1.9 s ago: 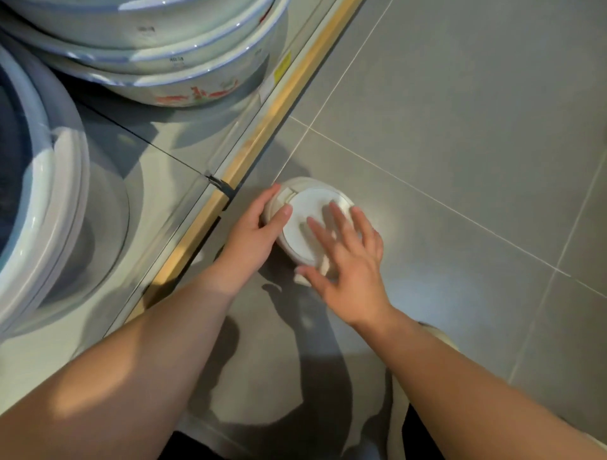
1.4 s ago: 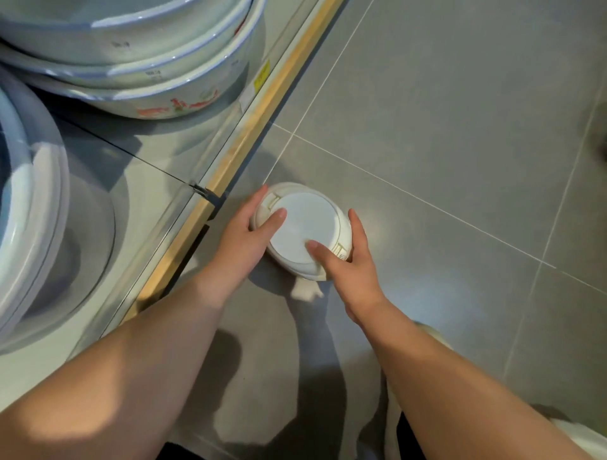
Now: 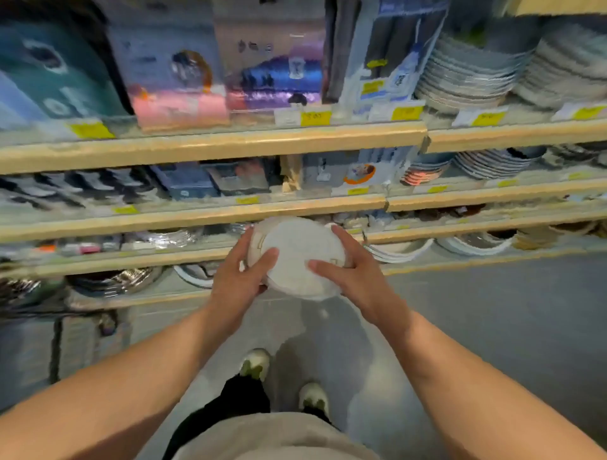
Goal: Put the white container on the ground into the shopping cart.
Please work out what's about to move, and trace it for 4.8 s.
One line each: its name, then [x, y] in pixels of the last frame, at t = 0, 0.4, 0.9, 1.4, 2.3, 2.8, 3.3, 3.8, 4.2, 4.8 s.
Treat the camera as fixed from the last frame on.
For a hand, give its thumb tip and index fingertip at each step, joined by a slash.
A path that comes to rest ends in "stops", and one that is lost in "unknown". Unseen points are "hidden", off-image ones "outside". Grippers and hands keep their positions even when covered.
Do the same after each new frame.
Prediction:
white plastic detergent jug: [296, 256] [65, 305] outside outside outside outside outside hidden hidden hidden
left hand: [276, 248]/[258, 225] [58, 303]/[37, 283] outside outside outside outside outside outside outside/[146, 422] [481, 458]/[507, 442]
right hand: [308, 262]/[326, 227] [102, 296]/[121, 243] outside outside outside outside outside outside outside outside

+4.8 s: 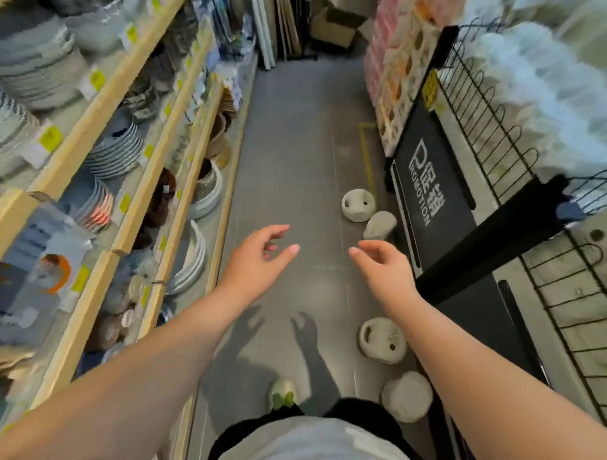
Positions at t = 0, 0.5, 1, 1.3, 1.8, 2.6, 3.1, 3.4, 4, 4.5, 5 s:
white plastic detergent jug: [379, 227] [379, 227] [379, 227] [379, 227] [379, 227] [375, 222] [383, 165] [373, 141] [391, 235] outside outside
left hand: [295, 246]/[290, 228] [344, 148]/[342, 138] [356, 135]/[358, 129] [365, 164]/[367, 161] [382, 214]/[387, 208] [378, 213]/[381, 206] [384, 149]/[385, 143] [373, 124]/[382, 117] [395, 203]/[436, 203] outside unknown
right hand: [352, 247]/[359, 242] [390, 159]/[394, 163] [395, 150]/[402, 154] [381, 183]/[389, 187] [372, 219]/[390, 225] [372, 215]/[388, 220] [383, 153]/[402, 155] [370, 123]/[396, 130] [380, 222]/[420, 247] outside unknown

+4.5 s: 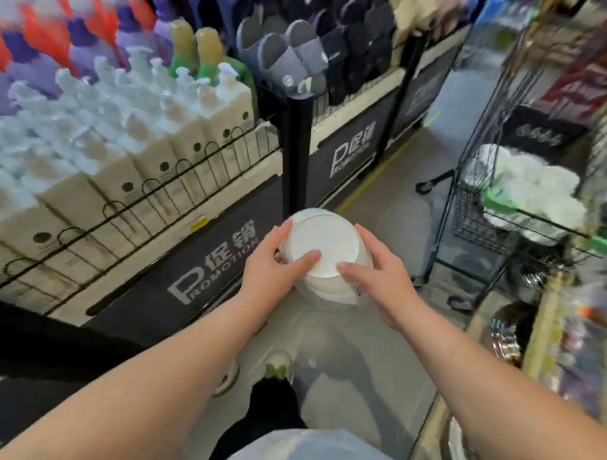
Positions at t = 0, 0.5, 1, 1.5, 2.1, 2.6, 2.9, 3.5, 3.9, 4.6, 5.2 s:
white plastic detergent jug: [324, 254] [437, 176] [556, 153] [545, 156] [510, 175] [495, 186] [492, 192] stops
white plastic detergent jug: [226, 377] [226, 377] [226, 377] [226, 377] [226, 377] [226, 377] [226, 377] [226, 377] [226, 377] [226, 377] [292, 265]
left hand: [318, 250]/[290, 215] [439, 160]/[427, 138] [567, 133]/[546, 119] [554, 138]/[542, 128] [511, 158]/[504, 153] [504, 182]/[490, 173] [500, 185]/[488, 176] [501, 142]/[490, 138] [405, 176]/[394, 172] [305, 230]/[294, 230] [289, 276]/[279, 272]
right hand: [339, 264]/[352, 223] [444, 182]/[474, 162] [568, 152]/[598, 138] [556, 151]/[576, 151] [518, 172]/[528, 170] [504, 187]/[516, 178] [503, 190]/[513, 179] [524, 133]/[517, 131] [430, 153]/[422, 148] [324, 196]/[319, 191] [295, 262]/[290, 252]

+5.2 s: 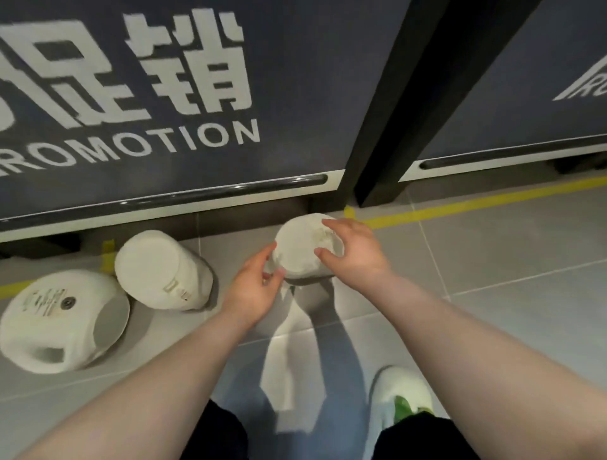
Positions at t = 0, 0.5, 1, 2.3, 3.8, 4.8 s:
white plastic detergent jug: [307, 247] [323, 242] [341, 249] hidden hidden hidden
left hand: [283, 266]/[274, 241] [308, 250]/[293, 229] [342, 244]/[332, 219] unknown
right hand: [316, 247]/[324, 217] [326, 247]/[334, 214] [357, 247]/[371, 217] unknown

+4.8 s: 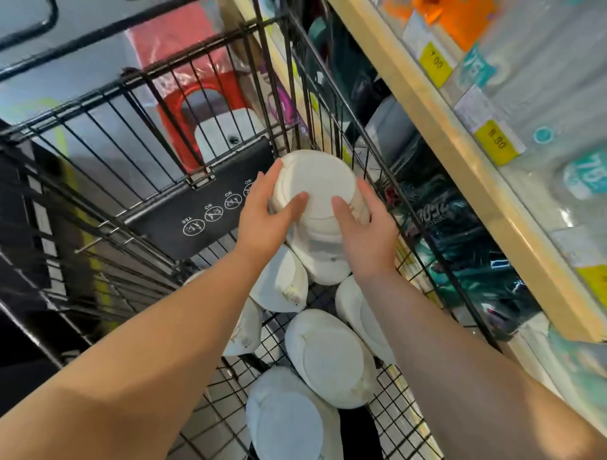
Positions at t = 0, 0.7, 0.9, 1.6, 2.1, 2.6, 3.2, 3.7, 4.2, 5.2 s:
left hand: [307, 190]/[281, 160] [277, 323]/[265, 279] outside/[223, 439] unknown
right hand: [335, 196]/[359, 177] [315, 332]/[332, 279] outside/[296, 397] unknown

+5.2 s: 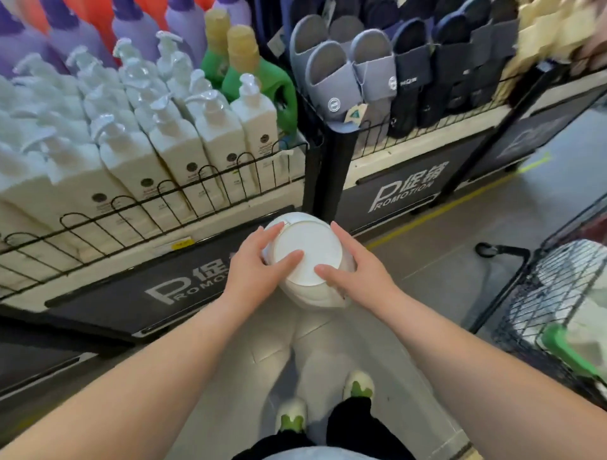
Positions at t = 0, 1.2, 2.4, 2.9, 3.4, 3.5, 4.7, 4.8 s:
white plastic detergent jug: [307, 258] outside outside outside outside outside hidden hidden
left hand: [299, 250]/[281, 219] outside outside outside [563, 237]/[551, 223] [514, 250]/[503, 236] outside outside
right hand: [317, 264]/[332, 218] outside outside outside [583, 237]/[574, 221] [534, 243]/[525, 224] [23, 407]/[31, 380] [26, 401]/[40, 375]

